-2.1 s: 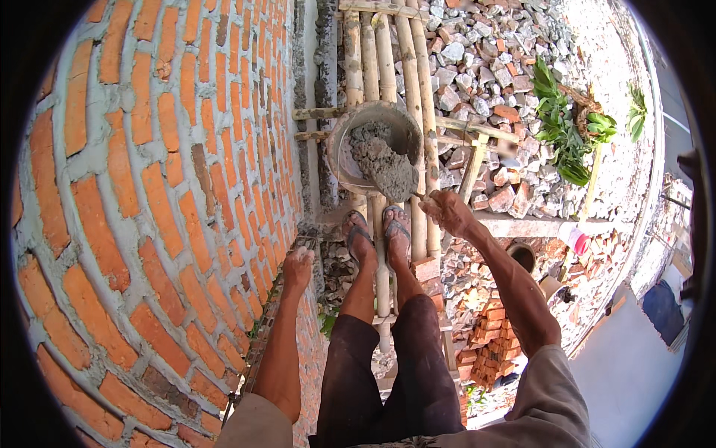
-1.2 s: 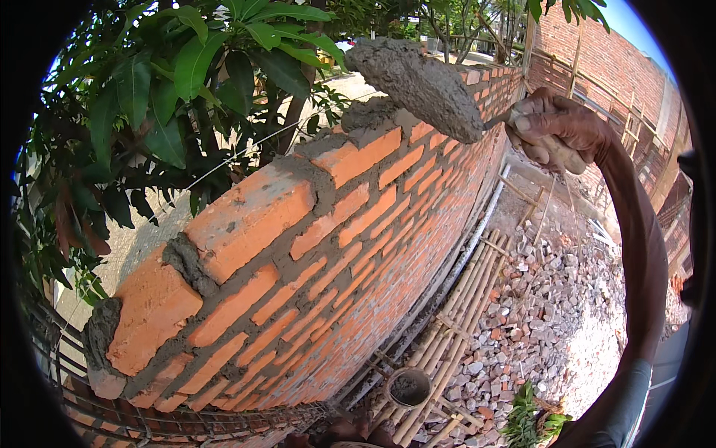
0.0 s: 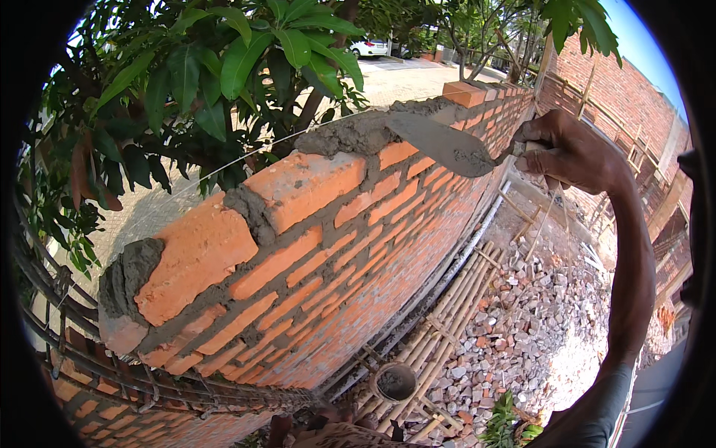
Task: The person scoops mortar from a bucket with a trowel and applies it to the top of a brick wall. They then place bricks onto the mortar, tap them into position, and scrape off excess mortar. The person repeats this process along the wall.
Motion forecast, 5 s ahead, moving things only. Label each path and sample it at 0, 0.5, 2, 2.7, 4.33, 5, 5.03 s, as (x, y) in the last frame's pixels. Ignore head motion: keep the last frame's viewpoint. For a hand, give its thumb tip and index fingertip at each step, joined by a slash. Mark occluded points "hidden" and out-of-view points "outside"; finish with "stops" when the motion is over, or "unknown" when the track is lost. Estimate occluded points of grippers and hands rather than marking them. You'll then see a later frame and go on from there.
steel trowel with wooden handle: (470, 156) (432, 123) (474, 65) (377, 298) (393, 398) (384, 405) (386, 406)
left hand: (303, 407)/(295, 410) (301, 412)/(292, 414) (297, 417)/(293, 424) (295, 406)/(286, 406) (384, 374)/(389, 367) (379, 384)/(391, 381) (378, 384)/(390, 381)
right hand: (520, 164)/(530, 156) (462, 109)/(480, 104) (489, 114)/(506, 104) (397, 328)/(406, 326) (395, 410)/(399, 407) (384, 409)/(385, 413) (387, 411)/(387, 415)

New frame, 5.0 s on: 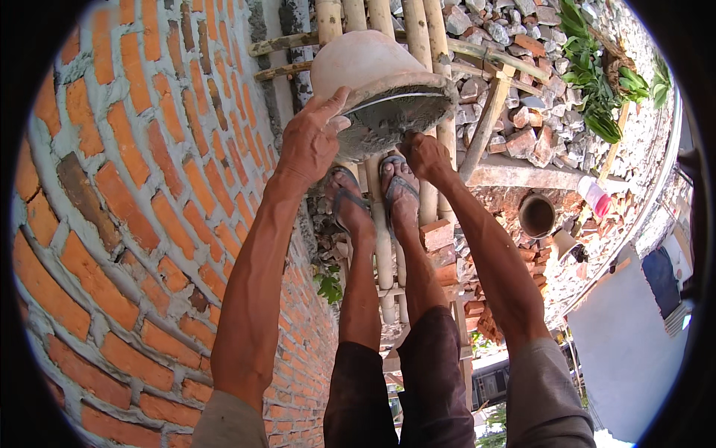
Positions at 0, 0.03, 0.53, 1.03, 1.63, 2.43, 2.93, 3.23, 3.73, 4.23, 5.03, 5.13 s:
steel trowel with wooden handle: (392, 129) (397, 127) (360, 119) (457, 238) hidden hidden hidden hidden hidden hidden hidden hidden
mortar bucket with wire handle: (380, 95) (377, 95) (359, 94) hidden hidden outside hidden hidden hidden hidden hidden hidden
left hand: (330, 122)/(347, 87) (329, 123)/(345, 88) (322, 112)/(321, 77) (207, 240)/(191, 222) (221, 443)/(193, 378) (242, 394)/(224, 350) unknown
right hand: (400, 140)/(409, 145) (409, 141)/(418, 145) (366, 136)/(377, 136) (536, 337)/(542, 283) unknown

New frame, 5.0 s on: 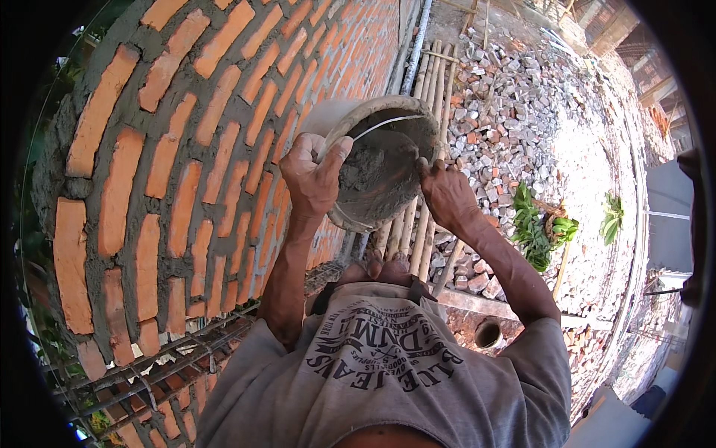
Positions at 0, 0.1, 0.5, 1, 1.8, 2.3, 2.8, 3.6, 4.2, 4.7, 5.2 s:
steel trowel with wooden handle: (403, 159) (416, 157) (371, 211) (422, 168) (364, 148) hidden (27, 260) hidden (131, 183) (381, 200) (399, 174)
mortar bucket with wire handle: (375, 160) (374, 163) (374, 164) (375, 170) (333, 213) (329, 235) (327, 239) (335, 242) (338, 244) (344, 199) (382, 182)
left hand: (349, 139)/(330, 156) (356, 145)/(334, 162) (352, 162)/(322, 177) (364, 159)/(340, 176) (301, 200)/(300, 216) (299, 230)/(300, 246) (308, 225)/(308, 241) (313, 227)/(313, 242) (311, 229)/(311, 244) (308, 187)/(305, 209) (360, 161)/(339, 178)
right hand: (429, 190)/(428, 175) (437, 185)/(436, 177) (396, 212)/(388, 208) (439, 201)/(445, 200) (448, 145)/(434, 140) unknown

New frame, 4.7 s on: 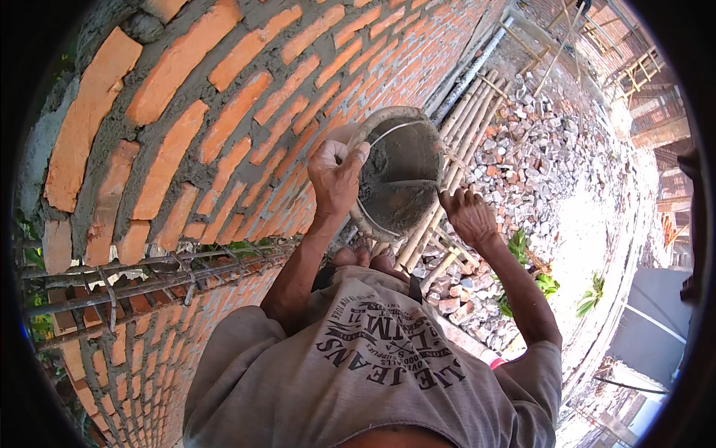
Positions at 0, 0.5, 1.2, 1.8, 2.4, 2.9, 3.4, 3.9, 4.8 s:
steel trowel with wooden handle: (412, 190) (440, 173) (412, 155) hidden hidden hidden hidden hidden hidden
mortar bucket with wire handle: (392, 174) (444, 171) (359, 172) (350, 197) (343, 208) (356, 210) (347, 216) (357, 214) (354, 216)
left hand: (363, 148)/(348, 168) (434, 144)/(406, 151) (306, 156)/(303, 178) (314, 182)/(312, 195) (312, 192)/(308, 209) (326, 191)/(322, 206) (323, 196)/(317, 212) (330, 198)/(324, 210) (329, 197)/(321, 211)

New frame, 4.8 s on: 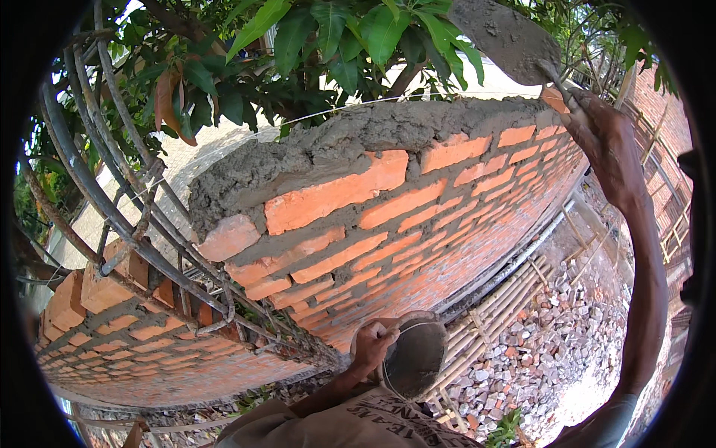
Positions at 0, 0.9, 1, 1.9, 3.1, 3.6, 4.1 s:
steel trowel with wooden handle: (528, 56) (524, 155) (507, 155) (449, 108) (515, 121) (543, 118) (603, 146)
right hand: (564, 123)/(566, 101) (571, 179)/(573, 174) (562, 159)/(567, 154) (509, 85)/(526, 78) (552, 108)/(565, 105) (574, 110)/(584, 113) (626, 139)/(632, 140)

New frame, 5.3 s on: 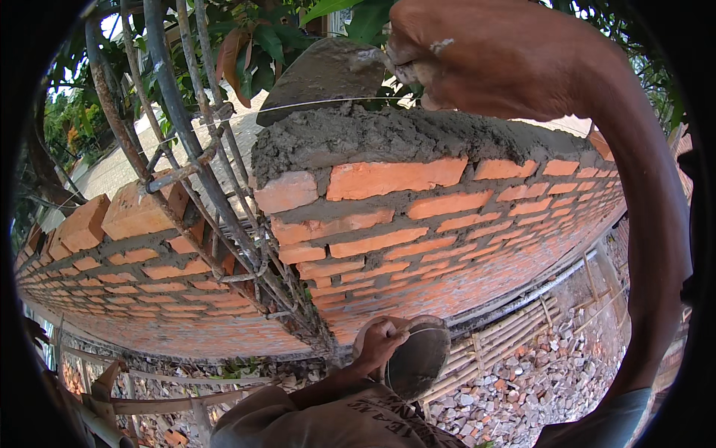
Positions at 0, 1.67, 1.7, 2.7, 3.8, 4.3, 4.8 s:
steel trowel with wooden handle: (345, 73) (582, 196) (584, 197) outside outside (450, 441) (456, 435)
mortar bucket with wire handle: (411, 356) (441, 343) (442, 342) (427, 372) (422, 379) stops
orange clay brick: hidden hidden hidden (360, 444) (318, 433) (464, 428) (620, 250)
left hand: (408, 334)/(393, 339) (415, 313)/(415, 318) (417, 311)/(416, 317) (432, 360)/(424, 355) (395, 354)/(387, 353) (441, 431)/(442, 424) (604, 272)/(616, 234)
right hand: (465, 71)/(475, 78) (590, 222)/(585, 226) (593, 224)/(588, 230) outside (308, 433)/(299, 435) (434, 433)/(430, 434) (437, 435)/(439, 439)

